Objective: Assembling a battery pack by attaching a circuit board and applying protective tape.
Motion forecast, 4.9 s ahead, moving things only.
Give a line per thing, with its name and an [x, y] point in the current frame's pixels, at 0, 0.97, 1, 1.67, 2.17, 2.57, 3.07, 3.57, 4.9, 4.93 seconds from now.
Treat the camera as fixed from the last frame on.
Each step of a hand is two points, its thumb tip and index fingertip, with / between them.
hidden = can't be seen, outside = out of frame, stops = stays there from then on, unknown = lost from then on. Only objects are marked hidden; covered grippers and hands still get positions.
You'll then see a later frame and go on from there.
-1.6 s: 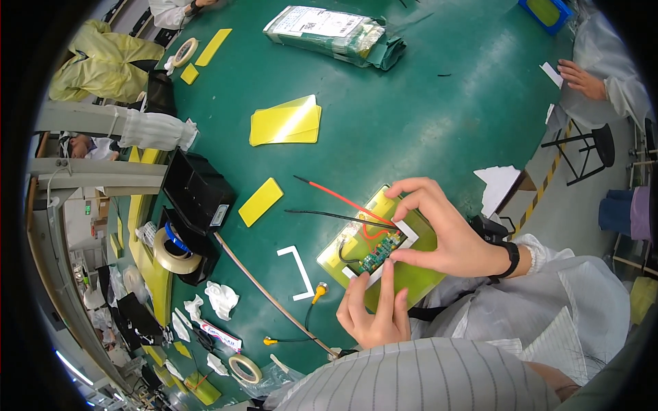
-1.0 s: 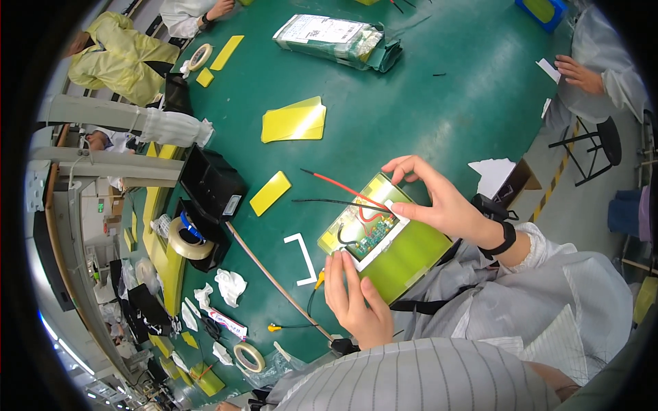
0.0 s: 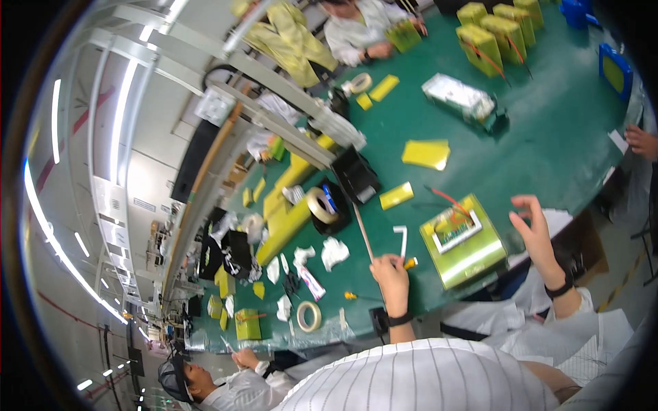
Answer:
white U-shaped backing paper: [404, 242] [350, 341] [350, 341] hidden hidden hidden hidden hidden hidden hidden
left hand: [400, 260]/[396, 260] [359, 345]/[361, 344] [362, 340]/[364, 339] [345, 329]/[348, 324] [488, 244]/[486, 242] [483, 210]/[477, 207] [385, 184]/[371, 181] [352, 238]/[330, 238] [258, 302]/[255, 307] [264, 298]/[261, 303]
right hand: [511, 216]/[516, 203] [532, 209]/[529, 205] [532, 209]/[529, 205] [608, 227]/[606, 220] [588, 270]/[586, 269] [576, 262]/[576, 261] [518, 207]/[518, 207] [547, 233]/[549, 235] [468, 314]/[461, 307] [469, 312]/[463, 306]

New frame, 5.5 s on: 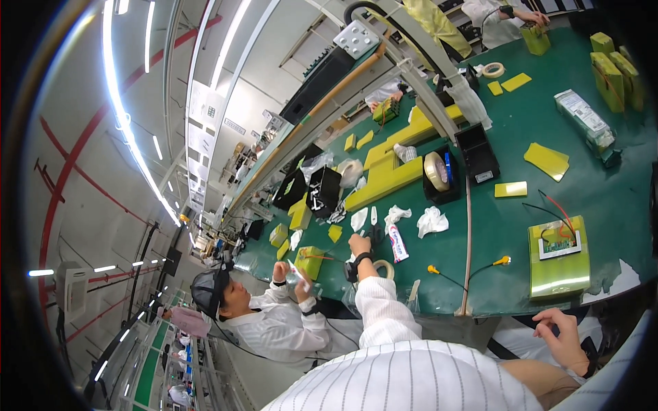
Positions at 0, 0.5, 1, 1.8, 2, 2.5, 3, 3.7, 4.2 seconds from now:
black-handled scissors: [374, 226] [372, 217] [499, 222] [519, 183] [509, 202] [504, 226] [503, 229] [504, 237] [507, 238]
short black foam strip with white backing: [362, 233] [353, 231] [451, 265] [482, 238] [473, 227] [463, 215] [467, 216] [466, 222] [472, 227]
left hand: [364, 236]/[359, 238] [355, 230]/[350, 235] [466, 251]/[467, 251] [478, 236]/[490, 228] [470, 231]/[478, 231] [459, 220]/[465, 218] [463, 220]/[467, 222] [464, 225]/[467, 230] [470, 231]/[473, 234]
right hand: [541, 328]/[539, 322] [546, 326]/[543, 320] [552, 290]/[540, 286] [511, 215]/[525, 220] [513, 230]/[528, 228] [511, 251]/[523, 241] [505, 258]/[526, 243] [506, 260]/[534, 249] [507, 261]/[537, 247]

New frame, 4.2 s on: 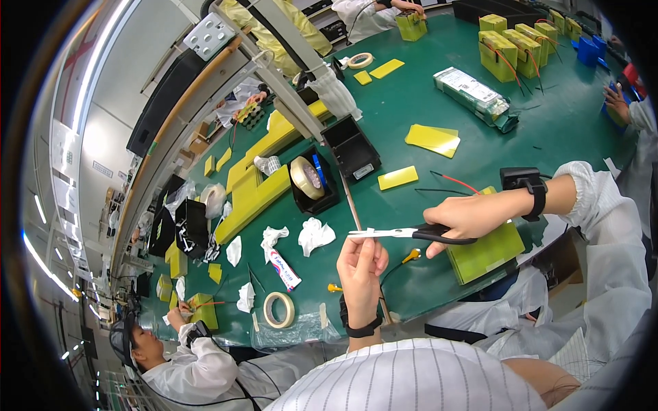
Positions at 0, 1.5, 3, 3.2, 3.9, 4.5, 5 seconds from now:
black-handled scissors: [414, 233] [417, 240] [314, 264] [302, 254] stops
short black foam strip with white backing: [369, 234] [375, 249] [303, 272] [302, 256] [302, 223] [313, 350] hidden
left hand: [369, 239]/[372, 242] [373, 252]/[377, 252] [309, 263]/[313, 272] [297, 255]/[289, 264] [315, 217]/[309, 222] [312, 348]/[316, 359] [318, 326]/[318, 320]
right hand: [427, 260]/[451, 232] [434, 269]/[456, 233] [484, 294]/[469, 297] [492, 302]/[479, 304] [497, 305]/[487, 309] [494, 311]/[487, 316] [492, 320]/[486, 327]

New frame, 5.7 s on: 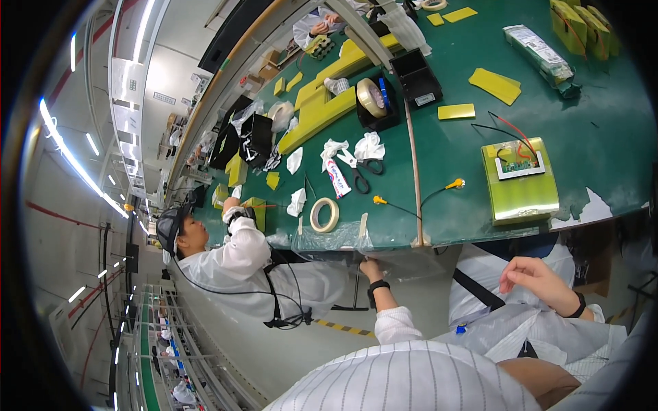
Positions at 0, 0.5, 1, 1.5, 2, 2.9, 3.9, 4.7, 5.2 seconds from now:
short black foam strip with white backing: hidden hidden hidden hidden hidden [490, 233] [514, 233] stops
left hand: [368, 247]/[368, 245] [357, 247]/[357, 245] [410, 272]/[408, 282] [356, 269]/[363, 274] [346, 283]/[352, 291] [483, 234]/[485, 219] [513, 238]/[508, 228] [508, 241]/[502, 231] [508, 237]/[502, 227]
right hand: [508, 276]/[503, 283] [509, 277]/[504, 284] [502, 281]/[498, 288] [497, 289]/[493, 296] [500, 284]/[496, 290] [512, 254]/[511, 241] [525, 244]/[529, 229] [519, 249]/[528, 236] [519, 246]/[523, 232]

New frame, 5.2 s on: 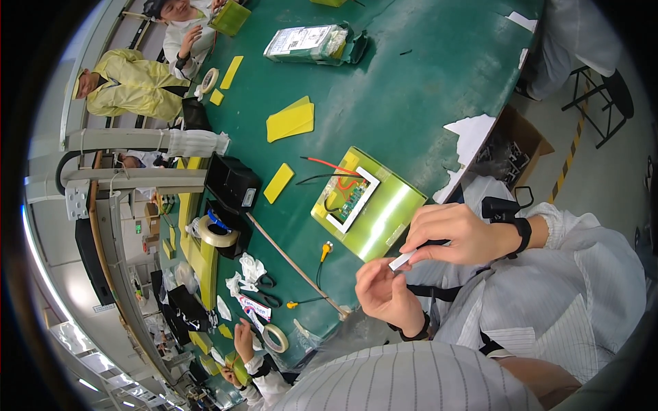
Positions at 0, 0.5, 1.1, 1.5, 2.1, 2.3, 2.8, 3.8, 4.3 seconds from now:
short black foam strip with white backing: [402, 260] [403, 263] [420, 251] [419, 250] [396, 296] [399, 293] [398, 293] [418, 294] [399, 303]
left hand: [397, 268]/[385, 264] [395, 269]/[388, 275] [305, 367]/[305, 364] [324, 337]/[323, 340] [384, 317]/[367, 311] [404, 297]/[385, 294] [403, 292]/[388, 291] [420, 298]/[409, 287] [396, 310]/[389, 303]
right hand: [415, 264]/[408, 252] [415, 269]/[413, 257] [425, 257]/[422, 244] [428, 254]/[425, 243] [408, 294]/[399, 285] [410, 295]/[401, 286] [408, 294]/[401, 287] [414, 278]/[411, 273] [411, 312]/[402, 298]

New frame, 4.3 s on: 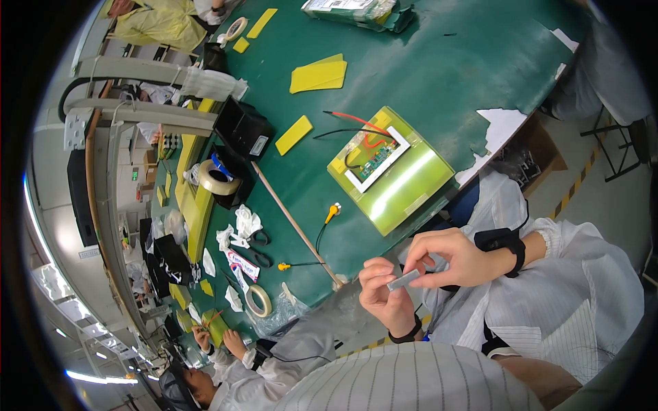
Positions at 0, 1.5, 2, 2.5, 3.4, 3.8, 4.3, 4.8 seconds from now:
short black foam strip with white backing: [403, 279] [457, 239] [468, 159] [407, 103] [370, 142] [373, 155] [371, 155] [371, 135]
left hand: [399, 286]/[392, 277] [245, 330]/[246, 326] [250, 295]/[242, 292] [363, 167]/[368, 157] [363, 170]/[361, 159] [359, 170]/[360, 157] [364, 171]/[364, 156] [369, 171]/[362, 160]
right hand: [414, 291]/[407, 275] [462, 246]/[467, 230] [474, 172]/[469, 154] [415, 113]/[406, 100] [384, 148]/[369, 138] [376, 157]/[370, 141] [378, 161]/[372, 144] [384, 145]/[369, 129]

